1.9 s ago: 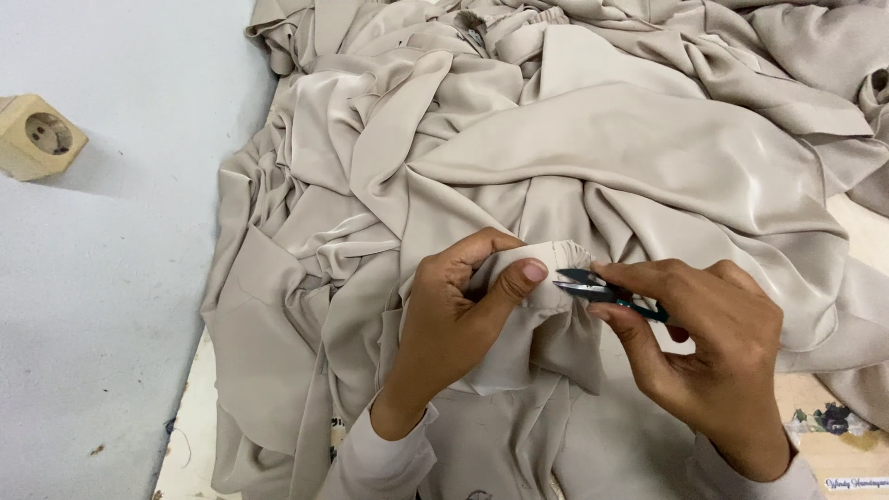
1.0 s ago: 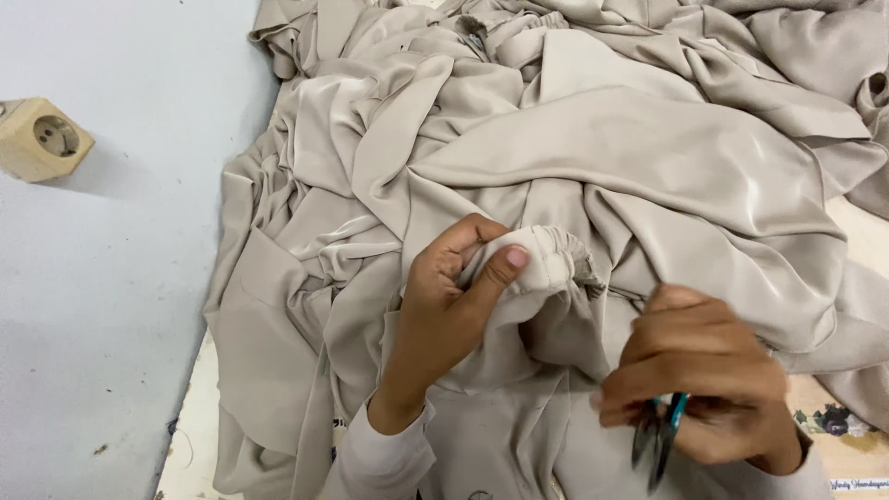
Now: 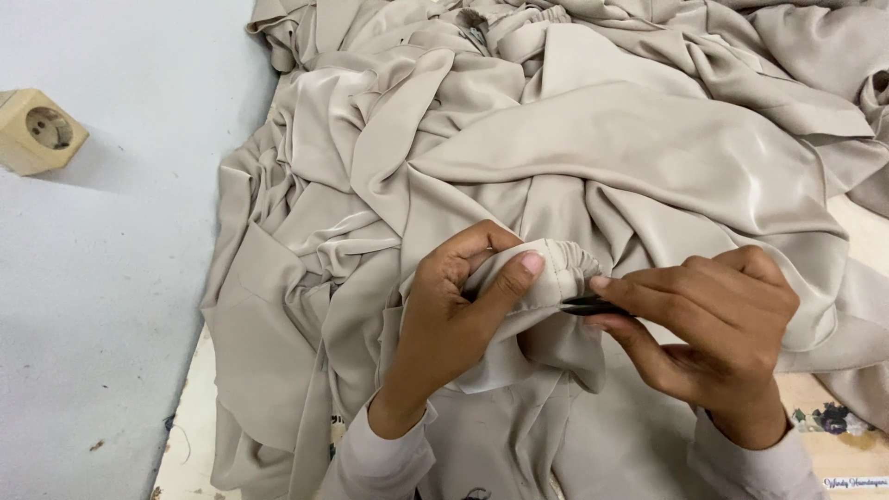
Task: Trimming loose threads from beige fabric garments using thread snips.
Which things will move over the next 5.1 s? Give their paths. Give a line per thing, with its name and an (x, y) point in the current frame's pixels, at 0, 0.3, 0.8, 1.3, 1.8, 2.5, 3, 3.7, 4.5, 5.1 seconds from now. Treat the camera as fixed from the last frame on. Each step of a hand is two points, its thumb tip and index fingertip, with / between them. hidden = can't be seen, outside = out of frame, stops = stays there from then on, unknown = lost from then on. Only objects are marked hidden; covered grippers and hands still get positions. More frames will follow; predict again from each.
black and teal thread snips: (600, 306) (596, 308) (616, 362) (690, 350) (744, 336) outside (707, 358) (628, 362) (617, 397) (619, 465)
beige garment with elastic waistband: (521, 347) (525, 347) (533, 362) (549, 404) (557, 384) (570, 405) (590, 412) (567, 435) (556, 463) (551, 468)
left hand: (533, 256)/(521, 282) (544, 259)/(526, 287) (560, 267)/(561, 275) (563, 326)/(556, 326) (579, 283)/(542, 290) (601, 331)/(616, 305) (565, 314)/(559, 317) (547, 350)/(534, 354) (549, 382)/(530, 364) (529, 370)/(516, 342)
right hand: (586, 306)/(600, 286) (587, 308)/(594, 286) (615, 314)/(583, 297) (643, 370)/(622, 337) (648, 307)/(666, 267) (841, 303)/(785, 309) (681, 331)/(677, 320) (639, 345)/(654, 348) (601, 385)/(629, 364) (578, 448)/(595, 413)

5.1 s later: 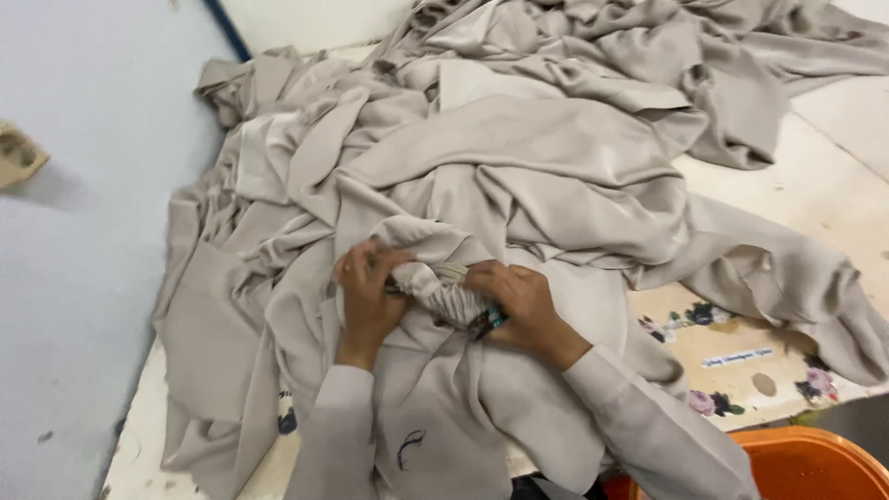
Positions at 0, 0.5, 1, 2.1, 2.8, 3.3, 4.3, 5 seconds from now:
black and teal thread snips: (488, 322) (455, 357) (492, 228) (443, 240) (455, 244) (438, 254) (538, 213) (472, 190)
beige garment with elastic waistband: (444, 347) (416, 349) (425, 332) (403, 318) (371, 307) (377, 314) (418, 291) (414, 284)
left hand: (423, 282)/(406, 257) (375, 245)/(365, 234) (377, 210)/(377, 209) (368, 210)/(369, 214) (284, 188)/(307, 187) (329, 229)/(315, 214) (389, 227)/(372, 232) (424, 260)/(420, 219)
right hand: (458, 319)/(461, 282) (440, 355)/(429, 330) (440, 256)/(434, 227) (443, 231)/(418, 211) (424, 287)/(416, 277) (413, 294)/(404, 280) (509, 247)/(495, 216) (443, 203)/(448, 220)

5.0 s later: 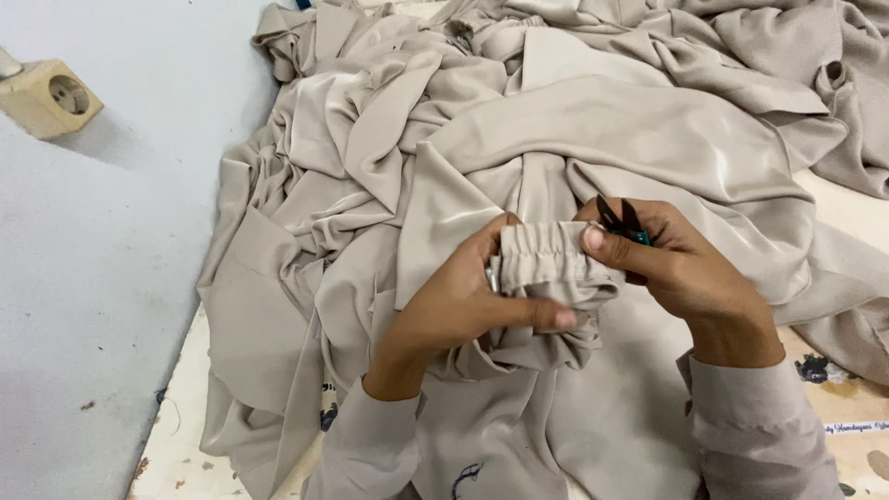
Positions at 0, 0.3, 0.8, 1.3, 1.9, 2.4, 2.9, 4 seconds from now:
black and teal thread snips: (626, 226) (649, 263) (634, 244) (692, 219) (607, 278) (608, 264) (609, 250) (624, 280)
beige garment with elastic waistband: (535, 333) (524, 329) (525, 320) (510, 333) (514, 348) (528, 327) (524, 323) (498, 306)
left hand: (566, 317)/(549, 250) (559, 277)/(513, 244) (534, 276)/(510, 223) (521, 283)/(501, 219) (508, 295)/(508, 269) (469, 258)/(464, 293) (453, 241)/(494, 220) (542, 255)/(531, 215)
right hand: (584, 237)/(583, 256) (571, 273)/(596, 264) (581, 251)/(579, 245) (663, 187)/(656, 189) (568, 316)/(545, 260) (636, 252)/(621, 266) (568, 232)/(583, 222) (553, 259)/(574, 226)

